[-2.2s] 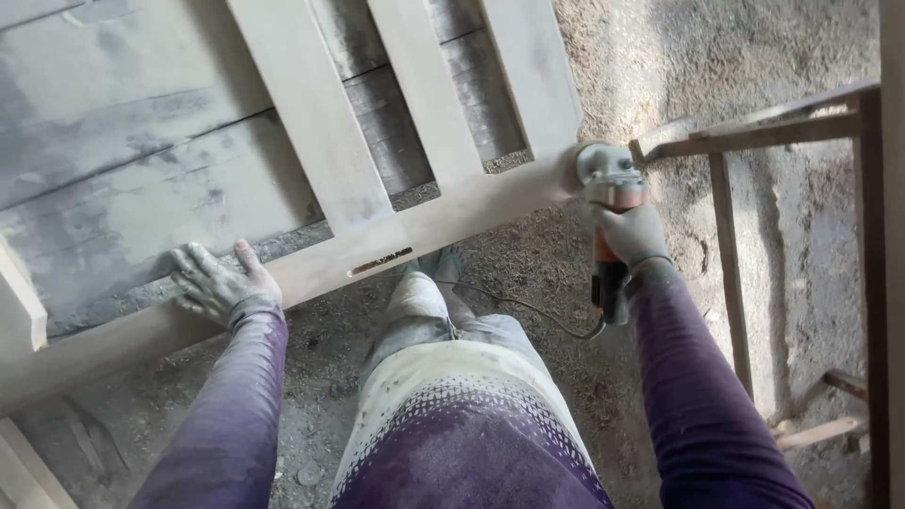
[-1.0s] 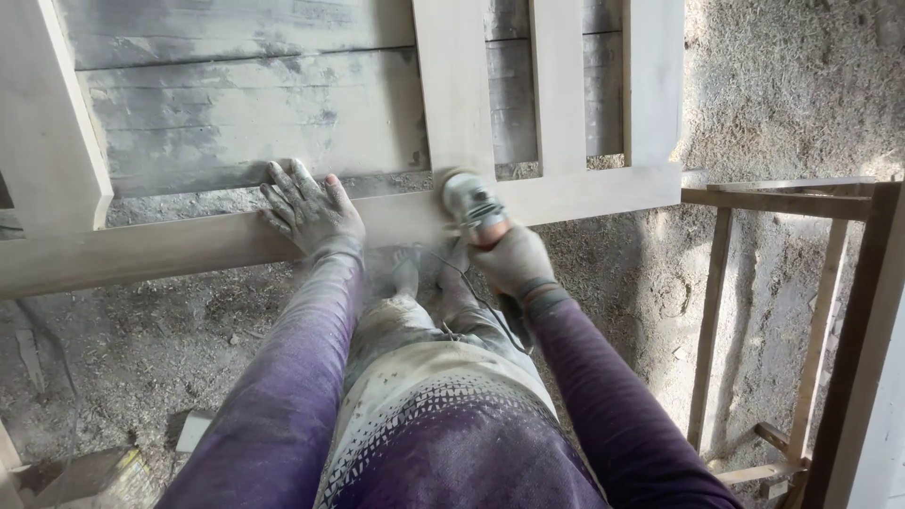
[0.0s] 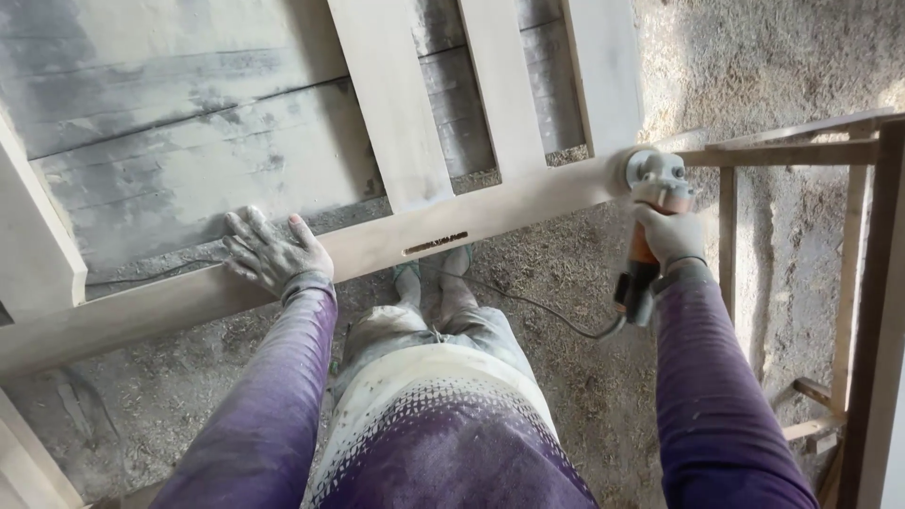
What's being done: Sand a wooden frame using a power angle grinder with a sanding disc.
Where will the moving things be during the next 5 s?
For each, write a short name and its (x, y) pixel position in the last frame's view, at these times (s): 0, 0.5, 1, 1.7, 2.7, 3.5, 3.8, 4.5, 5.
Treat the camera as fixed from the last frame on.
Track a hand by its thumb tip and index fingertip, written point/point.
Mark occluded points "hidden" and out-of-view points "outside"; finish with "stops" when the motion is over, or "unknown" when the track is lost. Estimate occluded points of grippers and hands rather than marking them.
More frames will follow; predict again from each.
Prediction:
orange and grey angle grinder: (659, 209) (500, 266) (599, 253) (704, 140) (712, 74) (716, 79) (729, 26) (714, 30) outside
left hand: (292, 215)/(245, 207) (295, 215)/(245, 208) (334, 223)/(278, 199) (464, 161)/(407, 154) stops
right hand: (629, 217)/(649, 204) (484, 278)/(499, 269) (581, 262)/(596, 257) (714, 159)/(711, 132) (704, 95)/(696, 77) (707, 97)/(707, 78) (714, 57)/(718, 37) (705, 46)/(712, 26) outside

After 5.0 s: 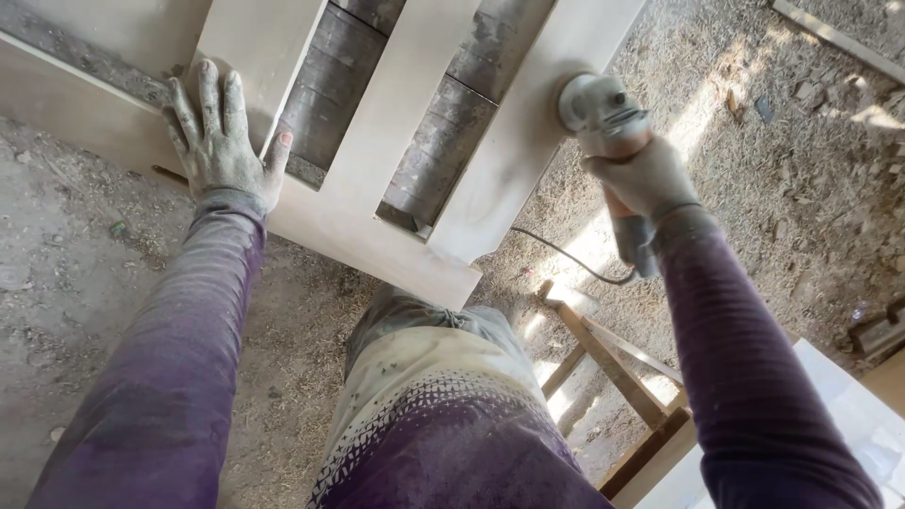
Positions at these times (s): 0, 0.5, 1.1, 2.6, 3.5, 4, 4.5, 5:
orange and grey angle grinder: (622, 144) (524, 273) (622, 152) (525, 209) (367, 292) (305, 314) (368, 332) (110, 239)
left hand: (290, 130)/(229, 72) (294, 128)/(229, 70) (293, 125)/(227, 66) (289, 135)/(232, 76) (77, 25)/outside (86, 22)/outside (95, 19)/outside (41, 29)/outside
right hand: (588, 170)/(601, 152) (516, 282)/(525, 265) (584, 182)/(593, 158) (504, 218)/(507, 217) (339, 289)/(360, 291) (281, 310)/(316, 320) (349, 321)/(370, 319) (88, 230)/(147, 230)

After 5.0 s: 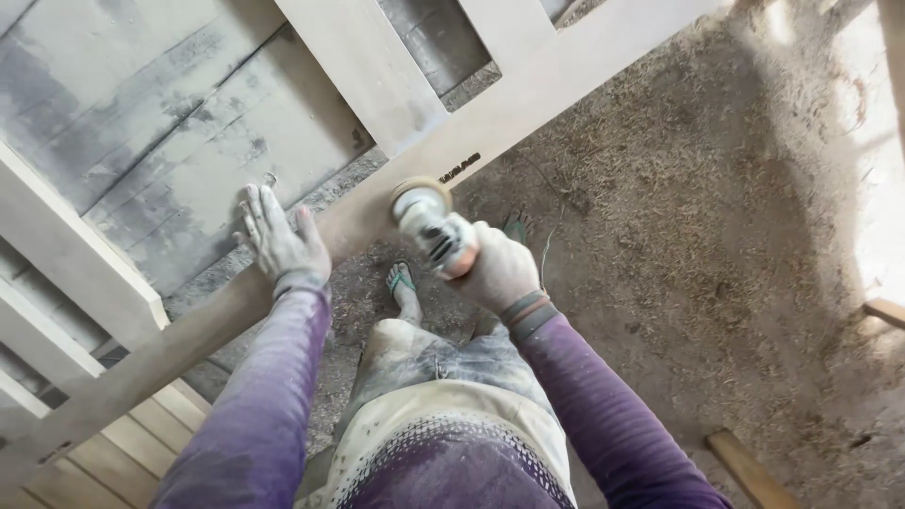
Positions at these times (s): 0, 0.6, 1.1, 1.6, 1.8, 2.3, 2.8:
orange and grey angle grinder: (455, 259) (703, 131) (476, 255) (261, 383) (204, 414) (67, 494) outside
left hand: (305, 208)/(260, 184) (291, 248)/(245, 219) (276, 264)/(233, 231) (310, 408)/(281, 372) (249, 421)/(220, 399) (94, 490)/(102, 458) (95, 487)/(103, 470)
right hand: (442, 265)/(462, 233) (658, 140)/(676, 119) (447, 261)/(469, 237) (229, 407)/(248, 383) (178, 446)/(195, 413) outside/(57, 497) outside/(50, 505)

